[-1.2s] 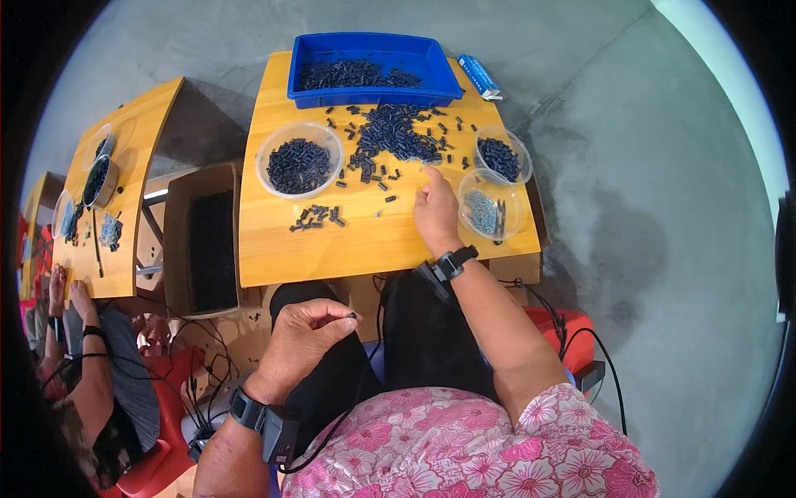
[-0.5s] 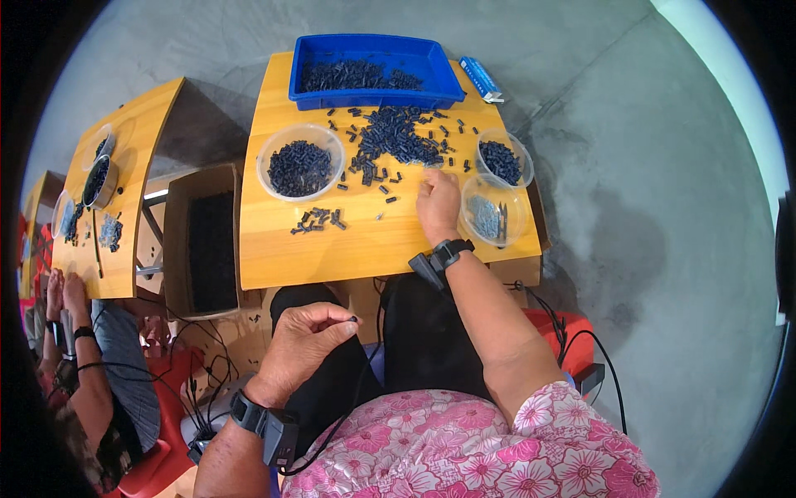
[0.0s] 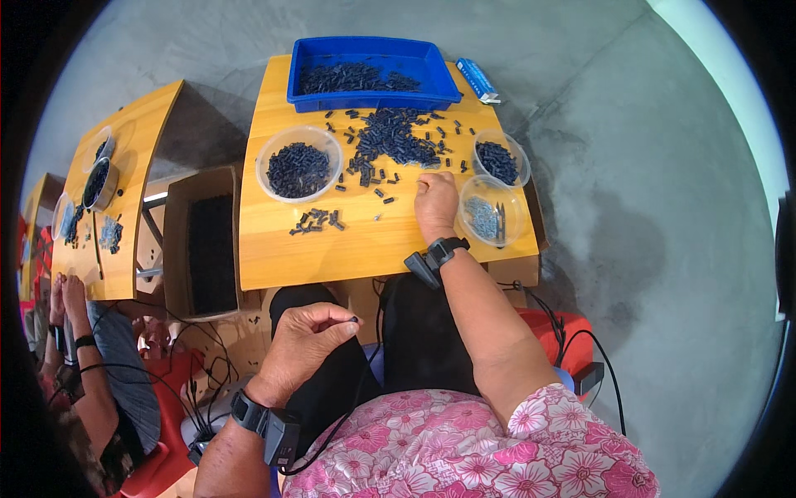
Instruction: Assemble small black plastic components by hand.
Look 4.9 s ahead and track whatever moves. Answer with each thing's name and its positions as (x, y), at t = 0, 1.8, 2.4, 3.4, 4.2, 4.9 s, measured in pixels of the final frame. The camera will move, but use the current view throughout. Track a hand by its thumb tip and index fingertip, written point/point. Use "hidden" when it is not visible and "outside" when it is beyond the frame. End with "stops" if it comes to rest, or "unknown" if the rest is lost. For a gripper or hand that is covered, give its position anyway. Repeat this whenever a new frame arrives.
small black plastic component: (354, 320) (359, 304) (372, 321) (383, 326) stops
left hand: (356, 327)/(358, 324) (355, 309)/(364, 307) (372, 327)/(378, 318) (382, 336)/(382, 325) stops
right hand: (423, 185)/(421, 180) (382, 311)/(372, 307) (394, 326)/(389, 323) (399, 325)/(394, 323) (401, 327)/(392, 321) (396, 326)/(386, 320)

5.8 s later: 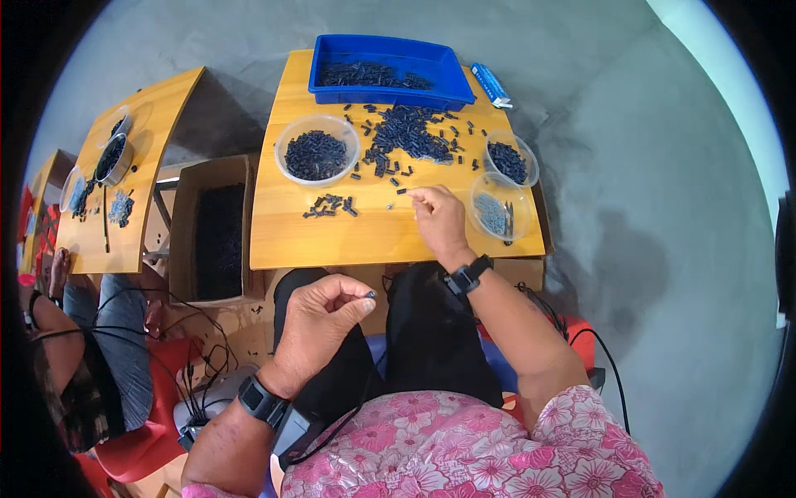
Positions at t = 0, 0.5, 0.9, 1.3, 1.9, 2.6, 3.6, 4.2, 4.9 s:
small black plastic component: (371, 295) (369, 301) (367, 300) (367, 297) (369, 282) (398, 309) stops
left hand: (368, 303)/(368, 297) (368, 310)/(368, 304) (365, 309)/(366, 303) (365, 304)/(366, 300) (365, 292)/(366, 286) (394, 318)/(398, 313) (395, 317)/(398, 313) stops
right hand: (416, 203)/(410, 196) (419, 177)/(414, 169) (412, 179)/(406, 171) (410, 179)/(409, 176) (416, 218)/(413, 212) (416, 305)/(398, 295) (418, 302)/(404, 297) stops

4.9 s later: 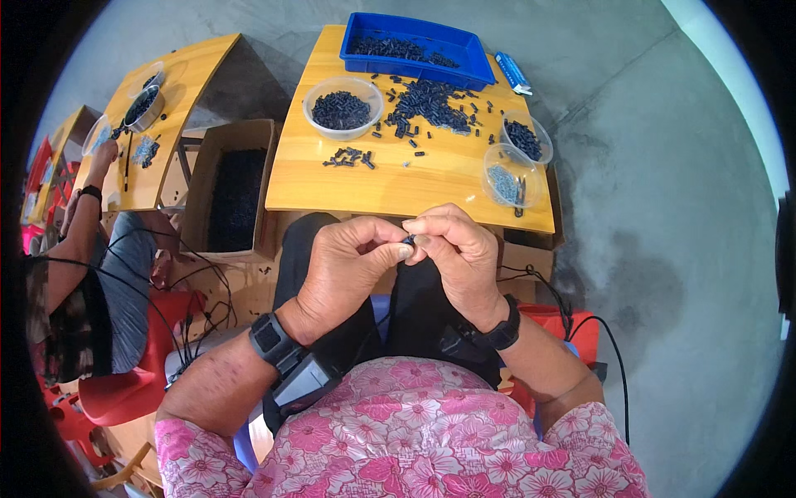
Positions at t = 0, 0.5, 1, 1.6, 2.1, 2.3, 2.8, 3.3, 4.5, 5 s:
left hand: (406, 249)/(408, 247) (404, 247)/(407, 245) (404, 248)/(408, 245) (401, 245)/(405, 241) (401, 245)/(404, 241) (399, 242)/(404, 242) (400, 243)/(404, 239) (391, 241)/(395, 232) (395, 249)/(398, 242) (394, 247)/(397, 242)
right hand: (422, 235)/(410, 231) (422, 232)/(410, 225) (416, 243)/(407, 234) (417, 234)/(406, 226) (413, 232)/(405, 227) (413, 233)/(404, 226) (409, 234)/(401, 224) (415, 224)/(396, 251) (410, 234)/(398, 226) (409, 233)/(399, 228)

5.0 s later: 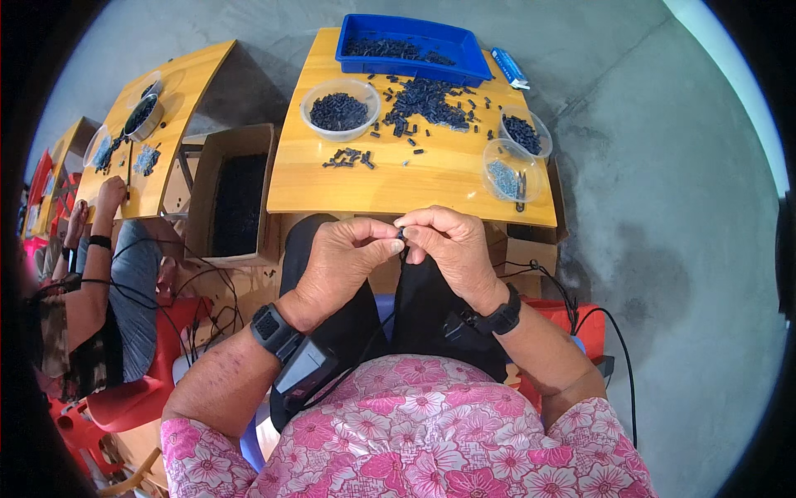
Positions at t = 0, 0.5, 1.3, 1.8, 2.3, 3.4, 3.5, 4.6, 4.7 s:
small black plastic component: (400, 233) (398, 229) (400, 233) (396, 243) (397, 244) (398, 250) (399, 250) hidden hidden
left hand: (396, 246)/(398, 241) (392, 240)/(393, 233) (392, 243)/(398, 230) (413, 272)/(411, 217) (419, 264)/(411, 225) (413, 262)/(409, 228) (411, 258)/(409, 228) (224, 203)/(233, 196) (227, 208)/(236, 201)
right hand: (409, 231)/(400, 226) (416, 221)/(404, 236) (407, 230)/(393, 244) (398, 262)/(395, 229) (399, 260)/(392, 224) (400, 262)/(393, 237) (400, 262)/(393, 237) (407, 244)/(397, 231) (409, 240)/(400, 229)

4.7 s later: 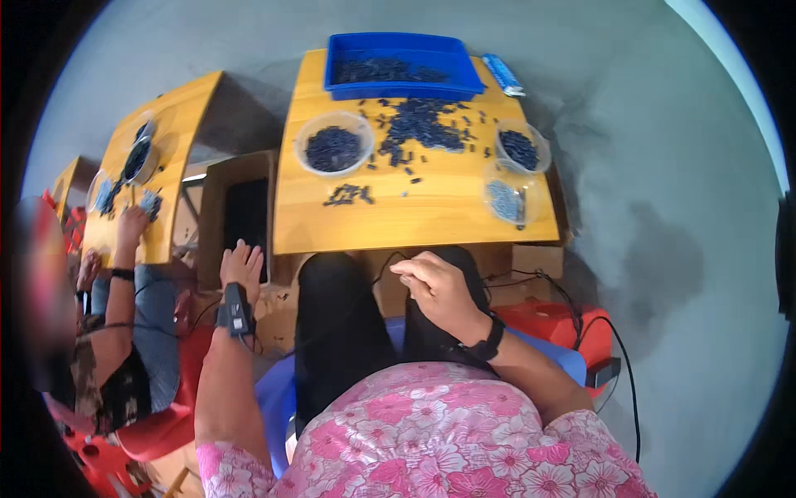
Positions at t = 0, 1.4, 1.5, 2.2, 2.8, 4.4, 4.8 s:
small black plastic component: hidden (359, 232) (364, 243) (400, 276) (372, 281) (357, 279) (358, 278)
left hand: (232, 248)/(240, 239) (352, 263)/(351, 248) (357, 257)/(358, 246) (394, 281)/(400, 274) (369, 286)/(367, 283) (356, 282)/(355, 280) (357, 285)/(356, 281)
right hand: (409, 277)/(399, 269) (368, 233)/(371, 223) (372, 245)/(376, 235) (410, 276)/(405, 270) (426, 201)/(424, 196) (499, 190)/(497, 190) (442, 170)/(441, 152)

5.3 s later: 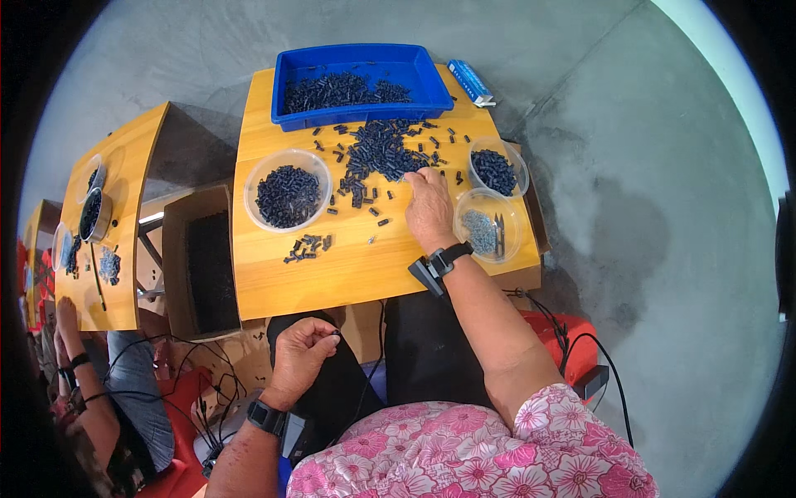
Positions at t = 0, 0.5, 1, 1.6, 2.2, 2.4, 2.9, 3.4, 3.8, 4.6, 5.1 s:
right hand: (418, 193)/(410, 176) (418, 194)/(408, 180) (415, 193)/(405, 178) (421, 196)/(411, 180) (422, 191)/(412, 182) (419, 196)/(407, 181) (415, 196)/(404, 188) (388, 200)/(381, 197) (389, 201)/(384, 201) (410, 213)/(406, 209) (424, 214)/(427, 200)

